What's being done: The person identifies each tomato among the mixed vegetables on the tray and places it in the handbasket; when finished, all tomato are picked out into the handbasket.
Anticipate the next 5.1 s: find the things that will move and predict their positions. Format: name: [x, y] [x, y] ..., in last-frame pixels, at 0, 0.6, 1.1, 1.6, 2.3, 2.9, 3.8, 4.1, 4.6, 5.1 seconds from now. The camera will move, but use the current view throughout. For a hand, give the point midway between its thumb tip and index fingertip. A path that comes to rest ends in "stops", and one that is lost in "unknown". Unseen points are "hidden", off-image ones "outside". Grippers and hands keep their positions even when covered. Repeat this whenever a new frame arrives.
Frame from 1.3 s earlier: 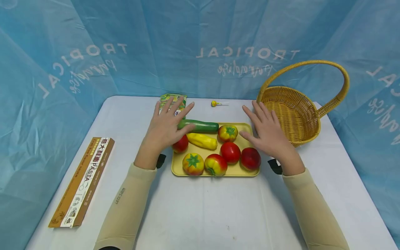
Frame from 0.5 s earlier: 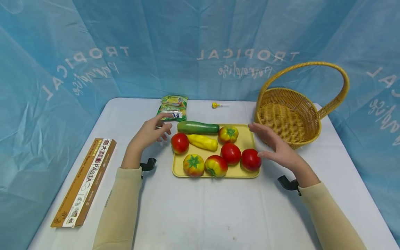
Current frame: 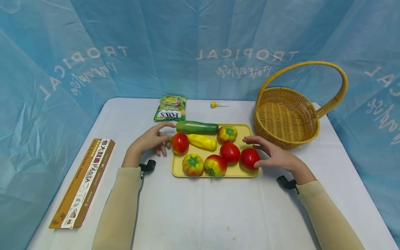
red tomato: [250, 159] [250, 159] [250, 159] [250, 159] [250, 158] [252, 156] [267, 135] [274, 122] [278, 116] [275, 120]
left hand: [171, 132] [174, 139] stops
right hand: [245, 151] [245, 156] [244, 157] [243, 158] [243, 159] [245, 156] [260, 134] [267, 122] [271, 115] [268, 117]

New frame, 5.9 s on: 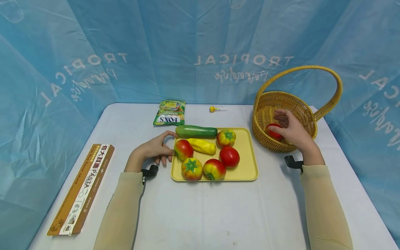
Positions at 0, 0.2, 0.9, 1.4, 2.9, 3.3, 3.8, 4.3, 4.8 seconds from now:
right hand: [267, 119] [267, 116] [253, 121] [236, 126] [222, 135] [221, 136] [221, 137] [221, 136] [226, 131]

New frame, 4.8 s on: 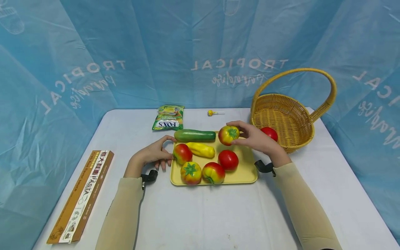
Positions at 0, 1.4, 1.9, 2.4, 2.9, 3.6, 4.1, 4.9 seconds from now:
red-yellow tomato with green stem: [229, 135] [281, 117] [286, 120] [285, 124] [283, 122] [265, 118] stops
right hand: [224, 134] [277, 114] [280, 117] [280, 118] [282, 115] [271, 113] [252, 121] [225, 148]

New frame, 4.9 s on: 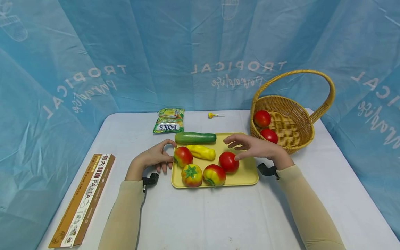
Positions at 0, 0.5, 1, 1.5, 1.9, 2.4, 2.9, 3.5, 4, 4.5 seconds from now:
red tomato: [229, 162] [229, 162] [228, 162] [228, 162] [228, 162] [228, 162] [235, 153] [259, 136] [274, 128] [282, 126]
right hand: [225, 150] [224, 156] [222, 158] [221, 159] [221, 160] [222, 159] [229, 150] [252, 133] [268, 124] [277, 121]

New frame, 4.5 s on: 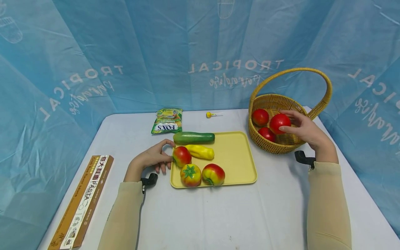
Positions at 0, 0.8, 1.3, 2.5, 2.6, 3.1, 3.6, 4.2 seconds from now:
red tomato: [280, 124] [282, 125] [286, 137] stops
right hand: [275, 119] [278, 119] [277, 117] [230, 143] [228, 145] [218, 156] [214, 163] [211, 168]

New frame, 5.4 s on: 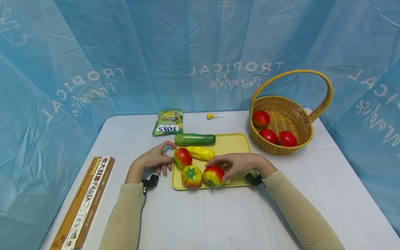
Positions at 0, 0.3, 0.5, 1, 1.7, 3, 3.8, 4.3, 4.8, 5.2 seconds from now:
red-yellow tomato with green stem: [214, 176] [214, 176] [214, 176] [214, 176] [228, 153] [276, 118] [283, 119] [281, 121] [276, 122] [276, 122]
right hand: [209, 173] [209, 174] [209, 174] [210, 173] [226, 151] [273, 117] [280, 119] [278, 119] [279, 118] [280, 116]

